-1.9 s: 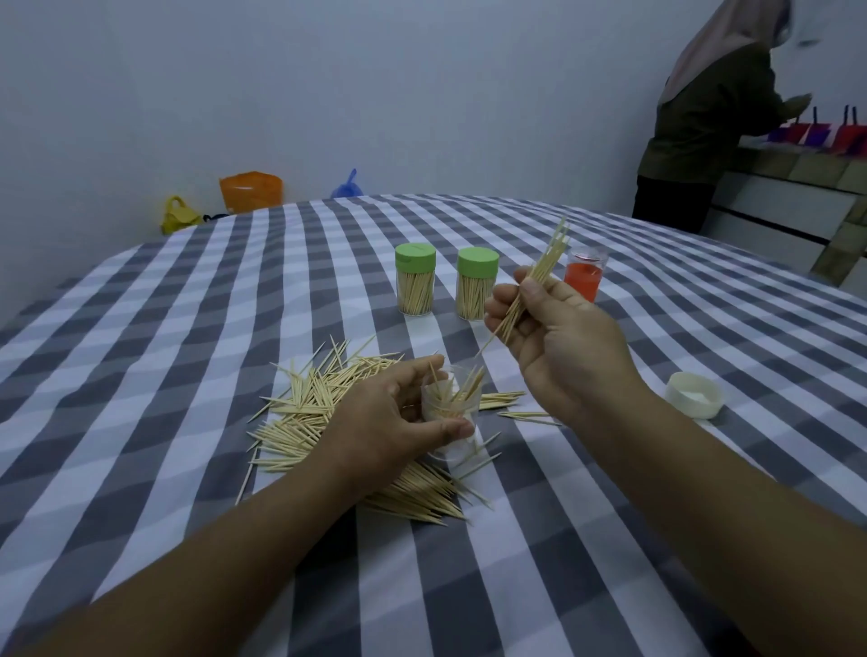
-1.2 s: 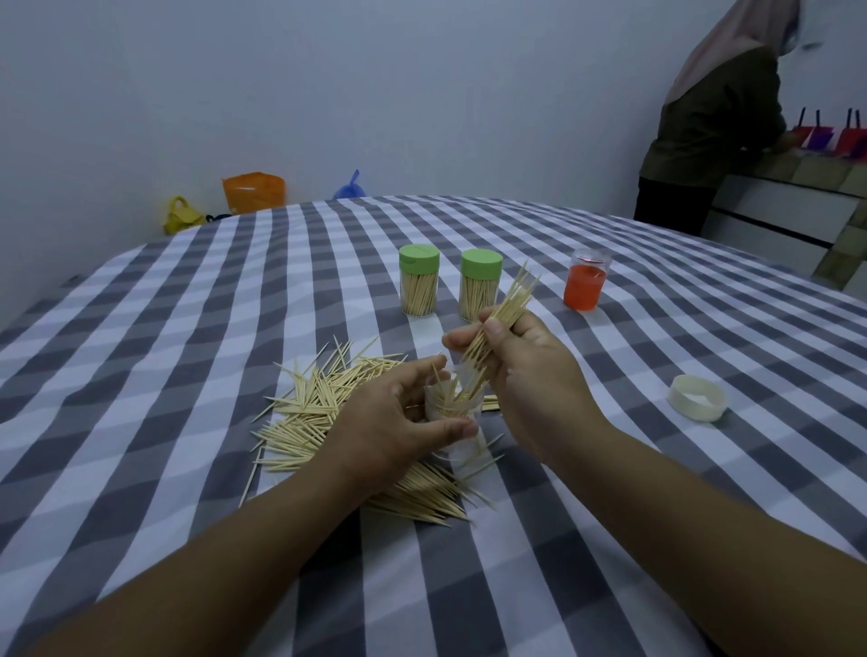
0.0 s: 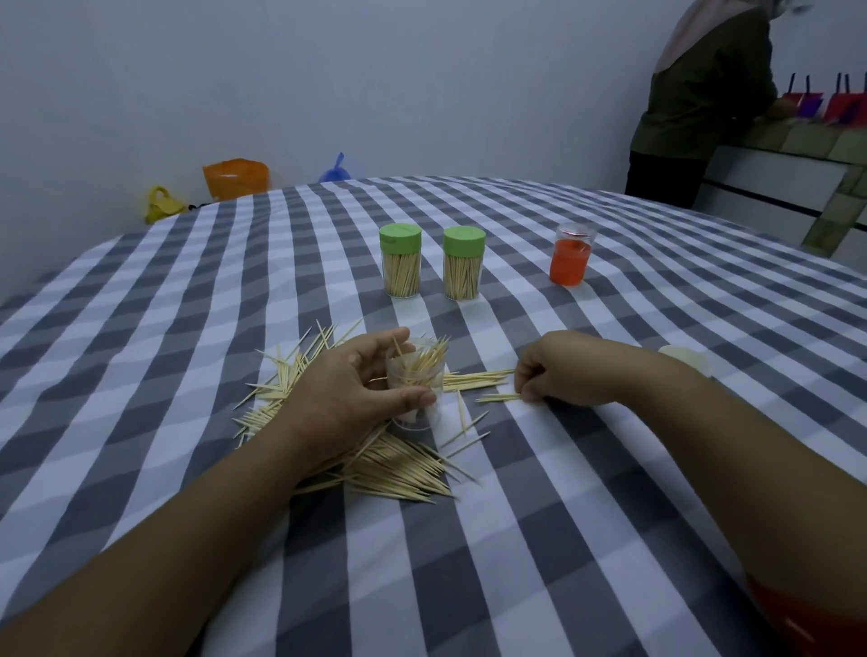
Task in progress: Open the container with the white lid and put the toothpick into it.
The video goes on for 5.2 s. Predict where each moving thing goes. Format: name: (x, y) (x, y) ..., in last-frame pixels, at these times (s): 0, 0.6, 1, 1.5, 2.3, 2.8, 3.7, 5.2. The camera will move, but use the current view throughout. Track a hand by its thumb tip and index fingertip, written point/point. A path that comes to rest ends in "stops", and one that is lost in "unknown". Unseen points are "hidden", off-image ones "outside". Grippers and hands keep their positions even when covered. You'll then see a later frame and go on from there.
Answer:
clear plastic toothpick container: (416, 387) (415, 388) (419, 391) (433, 395) (432, 393) (427, 394) (420, 390) (430, 393)
bunch of wooden toothpicks: (480, 382) (460, 381) (477, 342) (496, 286) (425, 364) hidden hidden hidden
small bunch of wooden toothpicks: hidden hidden (479, 378) (479, 378) (479, 378) (479, 378) (461, 375) (430, 357)
left hand: (432, 406)/(412, 330) (434, 407)/(414, 331) (436, 410)/(416, 333) (454, 416)/(429, 334) (452, 411)/(431, 329) (446, 413)/(422, 333) (437, 410)/(414, 331) (451, 413)/(423, 331)
right hand: (521, 390)/(512, 393) (464, 379)/(448, 371) (489, 347)/(481, 358) (497, 281)/(481, 273) (440, 328)/(414, 319) (549, 363)/(503, 331) (462, 364)/(438, 357) (452, 307)/(436, 288)

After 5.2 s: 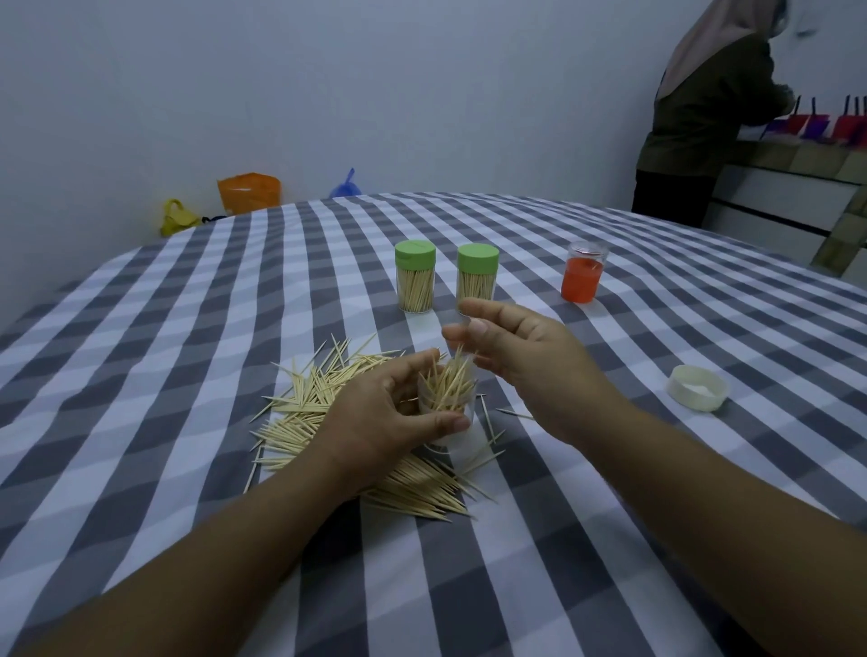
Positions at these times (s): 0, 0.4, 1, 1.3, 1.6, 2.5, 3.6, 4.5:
clear plastic toothpick container: (446, 409) (443, 408) (440, 407) (441, 407) (439, 407) (436, 407) (469, 417) (467, 417)
bunch of wooden toothpicks: hidden (422, 484) (422, 484) (422, 484) (420, 485) (447, 459) (502, 351) (471, 398)
left hand: (468, 430)/(439, 347) (461, 430)/(437, 349) (460, 429)/(432, 348) (462, 429)/(434, 347) (455, 432)/(432, 352) (456, 432)/(431, 352) (490, 444)/(463, 358) (478, 441)/(460, 358)
right hand: (469, 324)/(454, 305) (531, 411)/(512, 399) (499, 414)/(494, 419) (483, 449)/(472, 452) (416, 485)/(448, 486) (488, 444)/(467, 448) (489, 344)/(471, 341) (481, 366)/(465, 346)

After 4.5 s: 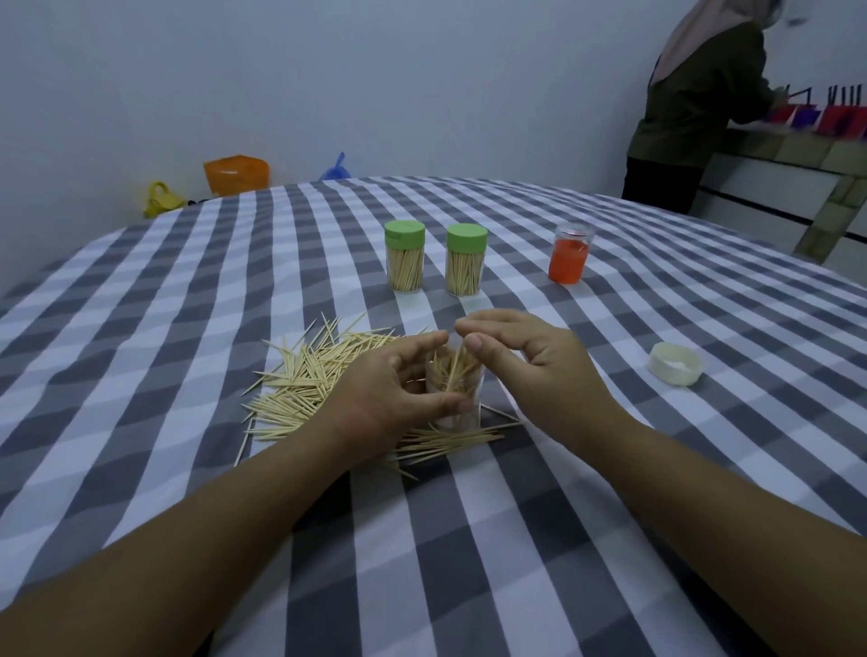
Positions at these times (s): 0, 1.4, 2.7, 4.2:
clear plastic toothpick container: (454, 389) (531, 378) (512, 383) (506, 391)
left hand: (464, 411)/(448, 334) (563, 387)/(517, 318) (438, 388)/(447, 366) (431, 421)/(430, 355)
right hand: (467, 338)/(452, 320) (522, 384)/(527, 317) (503, 383)/(513, 322) (501, 392)/(508, 328)

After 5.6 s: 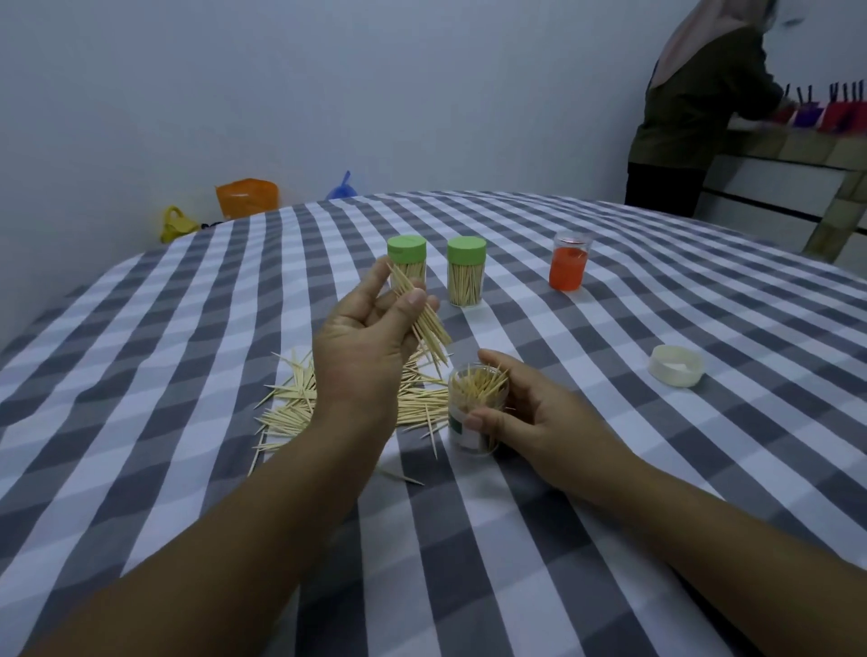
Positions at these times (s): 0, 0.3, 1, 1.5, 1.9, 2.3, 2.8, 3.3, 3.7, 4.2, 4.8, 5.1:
bunch of wooden toothpicks: (421, 314) (470, 353) (477, 388) hidden hidden hidden hidden hidden hidden hidden hidden hidden
bunch of wooden toothpicks: hidden hidden hidden (430, 397) (429, 390) (433, 362) (407, 341) (436, 327) (469, 354) (482, 377) hidden hidden
left hand: (418, 293)/(391, 255) (475, 338)/(448, 284) (474, 345)/(490, 330) (427, 411)/(432, 367) (419, 388)/(436, 362) (425, 360)/(436, 335) (410, 326)/(421, 320) (430, 307)/(450, 302) (471, 337)/(496, 341) (463, 321)/(496, 312) (420, 354)/(419, 361) (410, 362)/(405, 381)
right hand: (467, 413)/(473, 343) (469, 414)/(468, 346) (469, 415)/(474, 345) (475, 419)/(477, 347) (480, 424)/(477, 345) (482, 423)/(479, 343) (479, 419)/(480, 342) (475, 414)/(480, 342) (475, 417)/(476, 343) (477, 417)/(479, 347) (482, 420)/(483, 345) (483, 422)/(483, 344)

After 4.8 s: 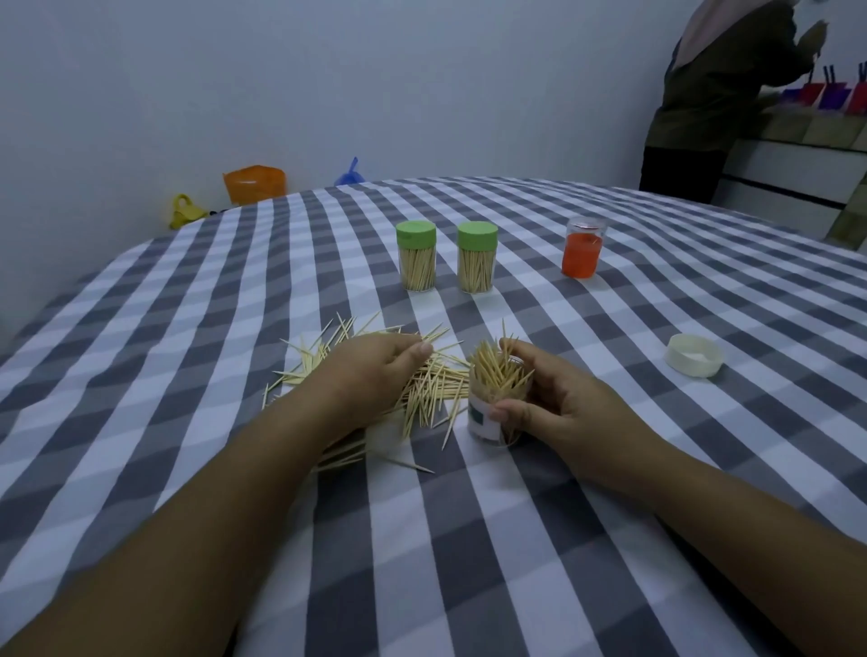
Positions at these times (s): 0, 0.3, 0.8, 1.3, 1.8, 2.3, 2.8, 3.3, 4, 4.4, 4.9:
bunch of wooden toothpicks: (428, 389) (428, 389) (434, 383) (442, 372) (421, 331) (413, 320) (435, 301) (483, 344) (492, 356) hidden hidden
left hand: (429, 342)/(429, 349) (419, 349)/(414, 369) (427, 390)/(430, 368) (421, 373)/(432, 369) (416, 340)/(432, 345) (420, 323)/(434, 326) (443, 290)/(466, 285) (479, 319)/(507, 324) (483, 308)/(506, 293) (522, 331)/(508, 287) (524, 336)/(531, 313)
right hand: (493, 409)/(494, 332) (495, 411)/(495, 332) (495, 411)/(494, 332) (493, 410)/(492, 332) (492, 408)/(491, 334) (488, 407)/(493, 334) (487, 406)/(492, 335) (490, 405)/(486, 340) (488, 405)/(492, 336) (489, 403)/(484, 340) (490, 404)/(484, 349)

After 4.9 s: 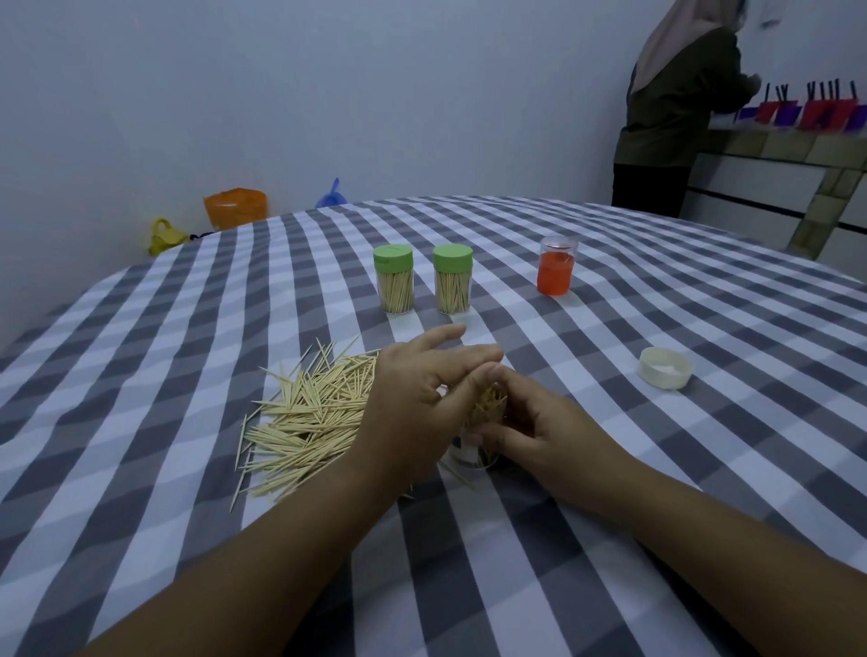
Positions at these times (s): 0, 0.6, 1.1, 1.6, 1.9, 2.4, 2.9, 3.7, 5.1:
clear plastic toothpick container: (474, 425) (476, 425) (476, 425) (478, 425) (478, 425) (475, 422) (513, 417) (501, 420) (475, 423)
bunch of wooden toothpicks: hidden hidden hidden hidden hidden (425, 400) (439, 404) (440, 404) (397, 345)
left hand: (496, 359)/(503, 336) (478, 362)/(492, 324) (482, 367)/(471, 325) (485, 375)/(491, 350) (474, 361)/(480, 379) (435, 405)/(436, 373) (457, 434)/(448, 360) (437, 426)/(439, 358) (398, 329)/(411, 316)
right hand: (467, 426)/(460, 372) (467, 425)/(465, 358) (466, 427)/(461, 360) (468, 422)/(461, 362) (468, 427)/(463, 358) (467, 432)/(468, 353) (524, 435)/(503, 363) (503, 435)/(488, 359) (467, 431)/(469, 353)

